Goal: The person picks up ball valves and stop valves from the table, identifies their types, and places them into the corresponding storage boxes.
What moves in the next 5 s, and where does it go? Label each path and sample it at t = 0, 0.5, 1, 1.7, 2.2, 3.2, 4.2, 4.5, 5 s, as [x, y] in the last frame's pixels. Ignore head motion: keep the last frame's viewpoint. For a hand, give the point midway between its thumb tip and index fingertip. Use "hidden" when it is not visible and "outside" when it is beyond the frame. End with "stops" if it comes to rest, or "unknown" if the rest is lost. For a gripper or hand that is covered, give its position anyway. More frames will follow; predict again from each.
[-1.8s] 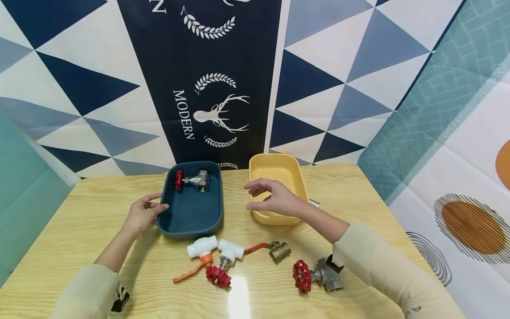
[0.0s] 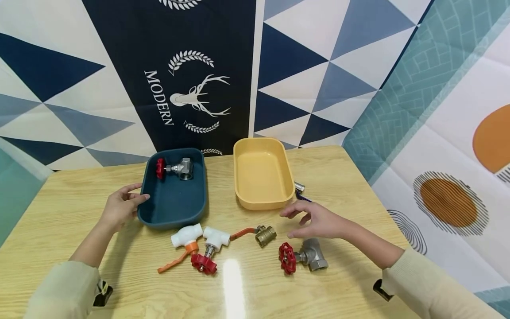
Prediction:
steel stop valve with red handwheel: [304, 257] [304, 257] [304, 257] [302, 257] [301, 257] [287, 248] [272, 232] [265, 229] [257, 223]
right hand: [293, 226] [302, 240] [309, 251] [310, 264] [310, 264] [295, 255] [281, 239] [274, 236] [266, 231]

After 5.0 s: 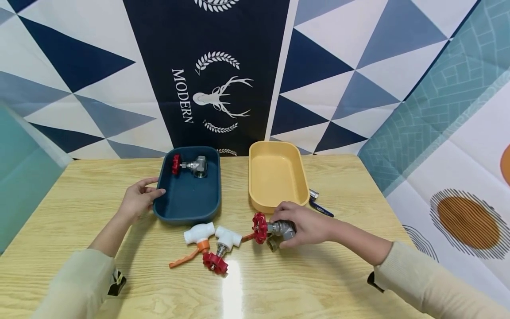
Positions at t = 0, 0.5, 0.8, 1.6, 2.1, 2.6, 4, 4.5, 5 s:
steel stop valve with red handwheel: [274, 228] [268, 220] [265, 217] [258, 209] [251, 204] [245, 201] [231, 194] [226, 192] [220, 191]
right hand: [282, 236] [277, 230] [273, 225] [266, 217] [260, 212] [254, 208] [240, 201] [235, 199] [229, 197]

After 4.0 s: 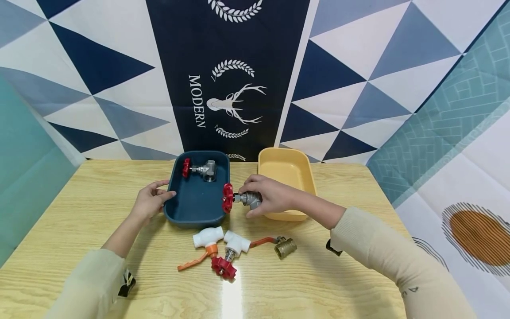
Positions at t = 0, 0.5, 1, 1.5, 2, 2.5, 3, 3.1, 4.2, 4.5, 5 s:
steel stop valve with red handwheel: [242, 198] [237, 197] [231, 195] [226, 195] [223, 193] [220, 191] [216, 190] [216, 189] [209, 187] stops
right hand: [251, 205] [246, 203] [240, 201] [235, 201] [231, 199] [228, 197] [225, 196] [224, 196] [218, 193] stops

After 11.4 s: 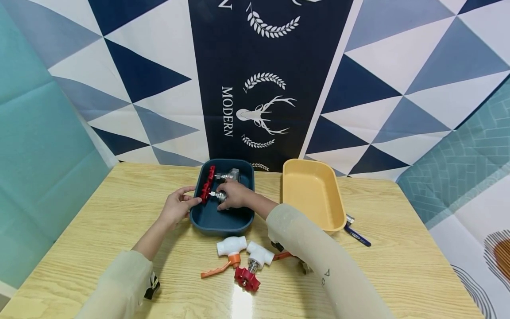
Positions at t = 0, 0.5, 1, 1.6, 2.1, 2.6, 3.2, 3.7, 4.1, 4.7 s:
right hand: [225, 200] [225, 200] [226, 200] [227, 200] [229, 198] [231, 194] [236, 195] [241, 200] [247, 209] [256, 218]

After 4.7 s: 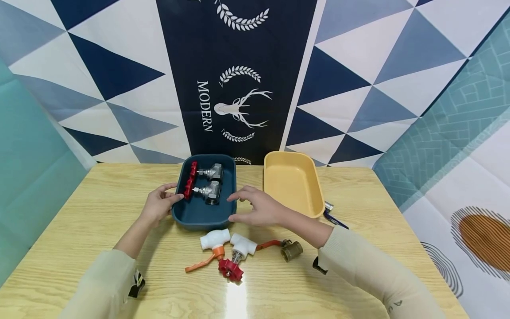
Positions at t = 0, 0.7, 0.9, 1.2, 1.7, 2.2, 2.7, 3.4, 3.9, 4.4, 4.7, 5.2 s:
right hand: [236, 210] [244, 224] [244, 230] [245, 237] [243, 242] [242, 244] [241, 248] [242, 248] [243, 249] [244, 250] stops

